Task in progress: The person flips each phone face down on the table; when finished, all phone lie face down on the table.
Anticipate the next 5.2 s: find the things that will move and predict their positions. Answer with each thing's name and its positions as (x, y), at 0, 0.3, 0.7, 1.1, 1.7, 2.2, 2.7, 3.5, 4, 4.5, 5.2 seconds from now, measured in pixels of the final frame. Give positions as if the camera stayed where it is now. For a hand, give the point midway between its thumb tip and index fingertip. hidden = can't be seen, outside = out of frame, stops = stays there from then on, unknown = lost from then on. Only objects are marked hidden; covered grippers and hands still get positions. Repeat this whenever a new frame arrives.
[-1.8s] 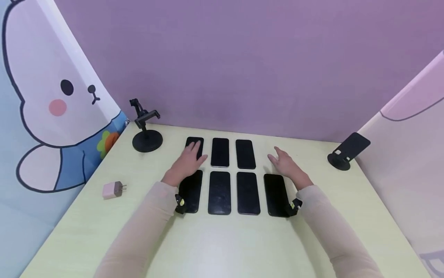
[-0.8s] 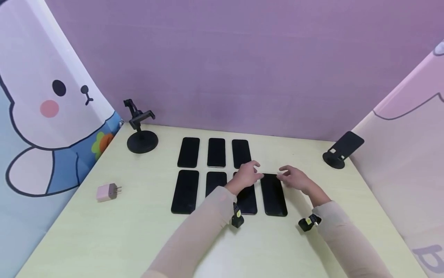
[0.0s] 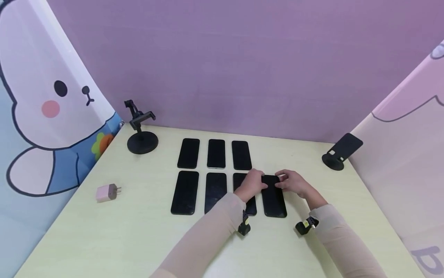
left hand: (265, 182) (265, 184) (266, 182) (267, 178) (272, 170) (268, 169) (263, 175) (262, 182) (255, 167) (236, 155) (236, 160)
right hand: (274, 181) (274, 181) (275, 179) (276, 173) (273, 170) (269, 176) (270, 179) (272, 181) (270, 172) (249, 156) (246, 159)

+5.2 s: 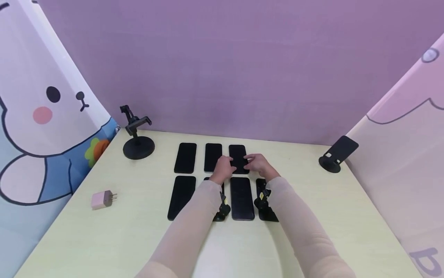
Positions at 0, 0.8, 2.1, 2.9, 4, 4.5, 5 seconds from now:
left hand: (233, 163) (234, 162) (237, 153) (233, 162) (228, 159) (207, 158) (207, 163)
right hand: (243, 162) (244, 157) (239, 158) (241, 164) (236, 160) (217, 161) (216, 163)

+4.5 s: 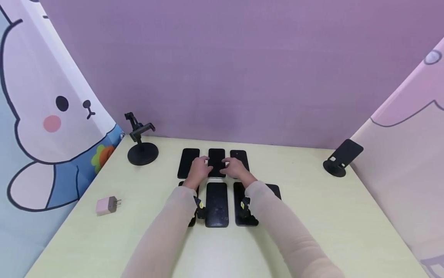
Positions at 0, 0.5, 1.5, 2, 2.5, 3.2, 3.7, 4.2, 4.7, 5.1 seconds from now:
left hand: (210, 162) (210, 167) (210, 167) (211, 166) (214, 164) (218, 158) (216, 156) (211, 159) (209, 165) (208, 167)

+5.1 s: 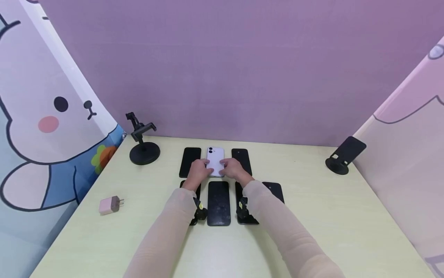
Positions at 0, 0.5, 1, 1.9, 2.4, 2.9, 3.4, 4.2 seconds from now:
left hand: (210, 166) (208, 165) (184, 162) (184, 166) (183, 166) (188, 162) (190, 156) (182, 160)
right hand: (218, 167) (217, 165) (194, 164) (193, 166) (193, 165) (194, 158) (193, 157) (189, 165)

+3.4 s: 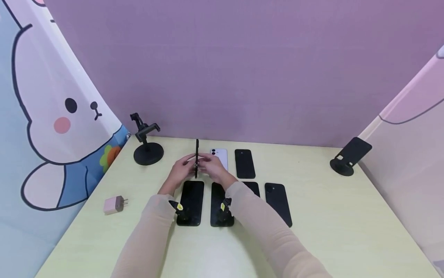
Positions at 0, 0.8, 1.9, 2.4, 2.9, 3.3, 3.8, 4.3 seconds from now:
left hand: (194, 156) (186, 160) (182, 168) (182, 178) (185, 185) (185, 185) (189, 181) (189, 174)
right hand: (197, 158) (192, 165) (194, 169) (199, 183) (197, 185) (196, 185) (194, 176) (191, 179)

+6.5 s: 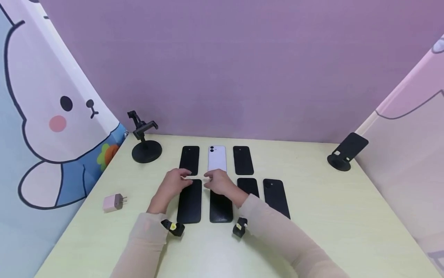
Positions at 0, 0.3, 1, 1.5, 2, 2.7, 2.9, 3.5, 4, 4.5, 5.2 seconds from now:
left hand: (190, 178) (205, 178) (213, 185) (214, 185) (218, 182) (219, 174) (218, 173) (214, 178) (213, 181) (213, 184) (240, 184)
right hand: (203, 181) (216, 180) (223, 185) (223, 185) (224, 177) (222, 176) (220, 179) (220, 184) (220, 185) (220, 185) (250, 186)

